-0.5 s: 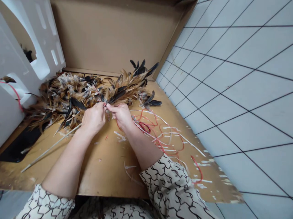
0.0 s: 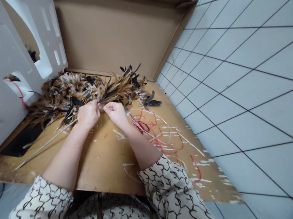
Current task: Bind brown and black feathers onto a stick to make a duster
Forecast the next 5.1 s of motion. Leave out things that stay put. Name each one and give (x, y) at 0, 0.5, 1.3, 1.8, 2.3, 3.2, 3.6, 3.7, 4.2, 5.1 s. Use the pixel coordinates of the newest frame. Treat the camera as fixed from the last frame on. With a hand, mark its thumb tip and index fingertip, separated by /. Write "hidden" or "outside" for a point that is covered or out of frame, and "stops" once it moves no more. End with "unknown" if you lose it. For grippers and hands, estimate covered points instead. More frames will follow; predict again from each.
feather duster on a stick: (106, 95) (119, 97) (106, 96) (123, 95) (137, 104) (116, 111) (112, 100) (112, 99) (108, 94) (110, 95)
red binding string: (102, 109) (109, 109) (104, 113) (109, 108) (117, 109) (138, 101) (138, 118) (133, 119) (103, 110) (102, 109)
left hand: (98, 104)/(97, 103) (104, 112)/(105, 109) (96, 104)/(95, 103) (103, 113)/(104, 109) (111, 117)/(114, 113) (102, 113)/(104, 112) (100, 107)/(101, 105) (100, 105)/(101, 104) (100, 104)/(101, 106) (99, 107)/(100, 105)
right hand: (102, 107)/(103, 111) (108, 105)/(106, 108) (111, 115)/(107, 119) (109, 104)/(106, 107) (116, 105)/(113, 107) (136, 99)/(136, 101) (132, 107)/(131, 105) (125, 110)/(122, 107) (101, 109)/(99, 108) (102, 108)/(100, 111)

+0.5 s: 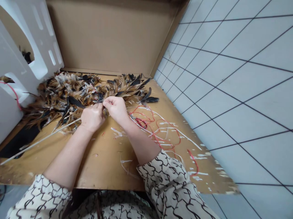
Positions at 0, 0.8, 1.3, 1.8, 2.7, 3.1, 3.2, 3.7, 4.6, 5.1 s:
feather duster on a stick: (115, 94) (102, 94) (119, 93) (133, 101) (113, 109) (108, 98) (108, 97) (103, 92) (106, 93) (131, 105)
red binding string: (104, 106) (100, 111) (104, 106) (112, 107) (134, 98) (135, 115) (130, 116) (97, 108) (97, 107) (110, 108)
left hand: (101, 110)/(101, 108) (92, 103)/(92, 101) (99, 111)/(101, 108) (107, 115)/(110, 111) (99, 111)/(100, 110) (96, 105)/(97, 104) (95, 103)/(97, 102) (95, 102)/(96, 104) (95, 105)/(96, 104) (102, 115)/(106, 112)
right hand: (104, 103)/(102, 106) (107, 113)/(103, 117) (105, 102)/(102, 105) (112, 102)/(109, 105) (133, 96)/(132, 98) (129, 104)/(128, 103) (122, 107)/(119, 104) (96, 107)/(95, 106) (98, 107)/(96, 110) (110, 104)/(107, 107)

